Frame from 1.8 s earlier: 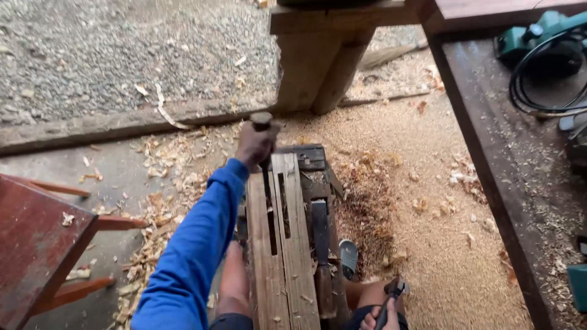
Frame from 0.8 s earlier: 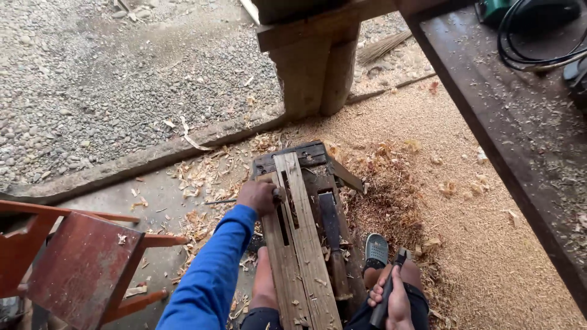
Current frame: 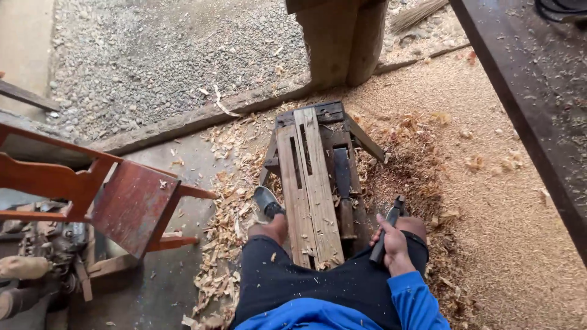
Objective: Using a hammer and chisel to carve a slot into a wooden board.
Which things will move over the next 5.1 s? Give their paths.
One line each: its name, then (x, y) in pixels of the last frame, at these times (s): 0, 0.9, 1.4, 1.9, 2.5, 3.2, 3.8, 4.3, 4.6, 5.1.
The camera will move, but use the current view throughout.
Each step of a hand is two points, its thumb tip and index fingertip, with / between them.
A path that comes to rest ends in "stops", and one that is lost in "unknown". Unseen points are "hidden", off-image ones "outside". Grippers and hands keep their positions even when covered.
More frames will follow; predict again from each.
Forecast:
claw hammer with dark handle: (388, 229) (389, 314) (410, 309) (406, 302) (412, 302) outside outside outside (416, 186) (359, 193)
narrow chisel with wooden handle: hidden (365, 311) (391, 312) (388, 306) (393, 302) outside outside (468, 270) (393, 198) (314, 233)
left hand: (231, 306)/(213, 300) outside (233, 214)/(209, 205) (311, 305)/(288, 272) (307, 293)/(299, 272) (296, 301)/(275, 271) (243, 289)/(216, 264) (303, 256)/(283, 220) (401, 262)/(374, 199) (341, 261)/(308, 232)
right hand: (380, 216)/(380, 227) (393, 316)/(378, 308) (402, 299)/(385, 293) (398, 296)/(380, 285) (405, 292)/(386, 280) outside outside outside/(554, 184) (400, 193)/(400, 184) (338, 211)/(363, 202)

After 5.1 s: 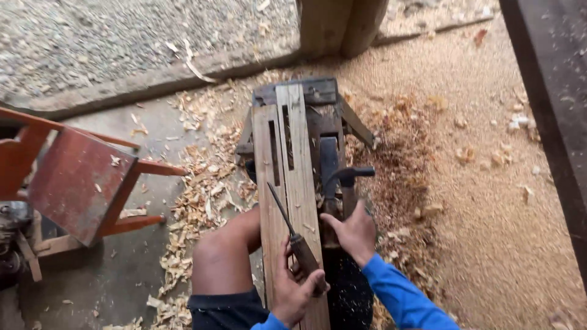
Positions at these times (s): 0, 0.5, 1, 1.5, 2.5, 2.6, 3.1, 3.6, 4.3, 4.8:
claw hammer with dark handle: (349, 197) (416, 229) (402, 225) (389, 230) (399, 232) (397, 232) (398, 234) (396, 233) (399, 232) (430, 206)
narrow chisel with wooden handle: (295, 240) (322, 224) (309, 228) hidden hidden hidden hidden hidden hidden hidden
wide chisel with wooden handle: (329, 191) (400, 213) (387, 211) (270, 206) (313, 153) (314, 154) (318, 149) (321, 154) (325, 157) (334, 179)
left hand: (321, 275)/(288, 237) (337, 253)/(324, 226) (335, 264)/(330, 233) (269, 235)/(250, 203) (302, 178)/(306, 160) (302, 180)/(307, 158) (306, 179)/(312, 153) (309, 184)/(313, 166) (312, 186)/(314, 168) (326, 209)/(317, 178)
right hand: (324, 216)/(352, 207) (385, 239)/(397, 233) (381, 238)/(390, 228) (376, 238)/(374, 235) (389, 233)/(390, 235) (389, 233)/(390, 235) (389, 234)/(390, 238) (387, 234)/(390, 237) (391, 232)/(393, 236) (414, 215)/(415, 221)

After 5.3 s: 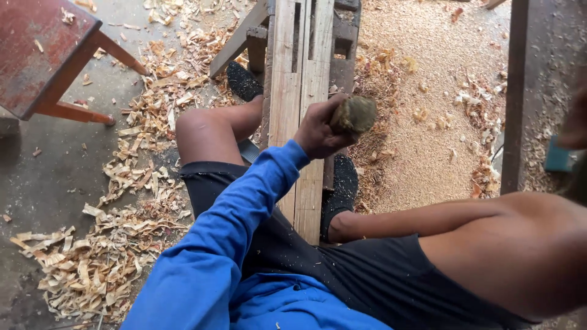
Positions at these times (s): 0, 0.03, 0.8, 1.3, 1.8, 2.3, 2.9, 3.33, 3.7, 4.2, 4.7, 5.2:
claw hammer with dark handle: (578, 174) (574, 174) (368, 148) (408, 216) (392, 218) (389, 216) (397, 206) (503, 195) (406, 219) (399, 219) (395, 207) (390, 202)
wide chisel with wooden handle: (347, 119) (346, 119) (336, 122) (346, 128) (341, 128) (338, 131) (341, 147) (341, 147) (313, 76) (323, 104) (362, 96) (379, 92)
left hand: (359, 136)/(357, 102) (359, 135)/(358, 101) (349, 137)/(349, 112) (356, 128)/(355, 111) (355, 142)/(355, 120) (352, 145)/(353, 122) (355, 163)/(353, 138) (352, 163)/(351, 140) (338, 91)/(332, 77) (341, 110)/(329, 104) (351, 126)/(340, 116) (356, 143)/(350, 130)
right hand: (421, 150)/(424, 151) (420, 151)/(424, 152) (368, 173)/(375, 168) (403, 220)/(392, 228) (389, 219)/(377, 225) (386, 216)/(374, 222) (396, 207)/(383, 211) (441, 214)/(430, 200) (391, 230)/(380, 232) (400, 220)/(380, 225) (396, 211)/(376, 217) (392, 208)/(372, 214)

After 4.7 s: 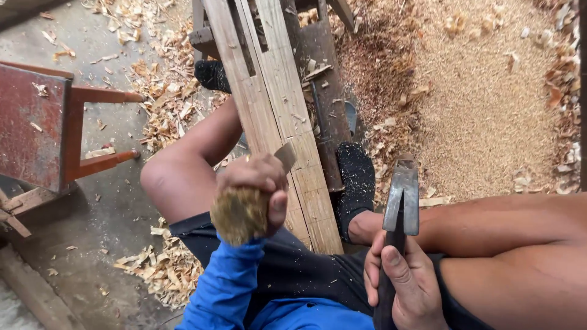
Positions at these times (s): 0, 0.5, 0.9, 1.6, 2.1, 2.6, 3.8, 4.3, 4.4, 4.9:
claw hammer with dark handle: (396, 237) (389, 230) (392, 232) (394, 231) (390, 232) (393, 221) (433, 230) (432, 226) (427, 223) (427, 212)
narrow chisel with wooden handle: (324, 138) (324, 138) (324, 138) (324, 138) (324, 138) (324, 138) (331, 136) (261, 182) (256, 185) (262, 178)
wide chisel with wooden handle: (260, 186) (279, 144) (258, 143) (258, 155) (284, 106) (259, 69) (265, 82) stops
left hand: (287, 188)/(268, 178) (300, 209)/(284, 201) (291, 205)/(274, 199) (295, 215)/(277, 207) (323, 136)/(324, 112) (271, 130)/(298, 116) (343, 181)/(354, 159) (307, 167)/(290, 171) (291, 173)/(277, 176) (290, 175)/(277, 176)
right hand: (393, 251)/(375, 250) (388, 247)/(369, 247) (391, 244)/(374, 249) (394, 243)/(375, 248) (390, 240)/(372, 245) (393, 229)/(375, 236) (445, 238)/(410, 244) (446, 239)/(407, 242) (440, 235)/(403, 240) (437, 229)/(401, 235)

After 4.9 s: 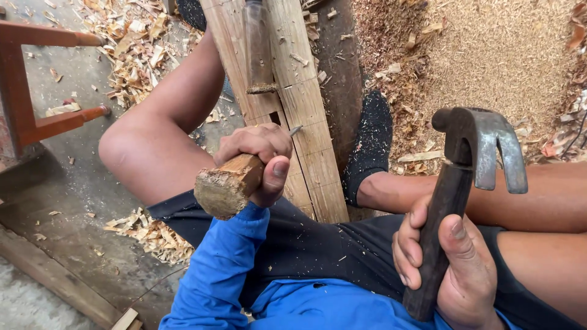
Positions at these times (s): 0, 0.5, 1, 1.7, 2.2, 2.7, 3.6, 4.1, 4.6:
claw hammer with dark handle: (449, 200) (446, 205) (444, 204) (437, 203) (427, 197) (325, 228) (466, 221) (452, 217) (454, 226)
narrow chisel with wooden handle: (253, 165) (275, 196) (292, 196) (288, 193) (292, 225) (293, 204) hidden (284, 177) (289, 163)
left hand: (288, 158)/(272, 158) (299, 162)/(282, 162) (302, 164)/(284, 164) (292, 168)/(274, 167) (317, 158)/(296, 158) (313, 134)/(301, 133) (261, 235)/(229, 193) (354, 244)/(329, 242) (356, 236)/(332, 224)
right hand: (462, 222)/(415, 223) (457, 224)/(412, 225) (455, 225)/(411, 225) (450, 220)/(408, 224) (428, 214)/(400, 215) (336, 263)/(363, 234) (449, 240)/(425, 227) (447, 244)/(422, 237) unknown

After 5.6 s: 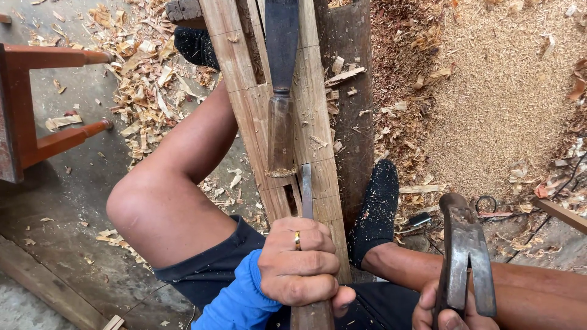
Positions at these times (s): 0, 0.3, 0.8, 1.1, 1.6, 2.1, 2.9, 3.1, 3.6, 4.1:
claw hammer with dark handle: (459, 289) (458, 286) (424, 264) outside outside outside outside outside outside (579, 297)
narrow chisel with wooden handle: (309, 246) (307, 236) (295, 233) (280, 194) (288, 165) (352, 124) hidden hidden hidden (339, 132)
wide chisel with wooden handle: (282, 84) (282, 84) (282, 84) (282, 84) (282, 84) (282, 84) (279, 82) (248, 91) (229, 234) (245, 205)
left hand: (358, 298)/(334, 283) (354, 286)/(329, 274) (338, 226)/(318, 227) (313, 178)/(299, 177) (322, 171)/(297, 171) (370, 168)/(384, 151) (302, 136)/(264, 109) (250, 142)/(213, 124) (236, 225)/(217, 154) (267, 211)/(249, 165)
right hand: (444, 312)/(431, 296) (444, 312)/(431, 294) (419, 300)/(405, 259) outside outside outside outside outside/(569, 325) outside/(558, 319) outside/(502, 306)

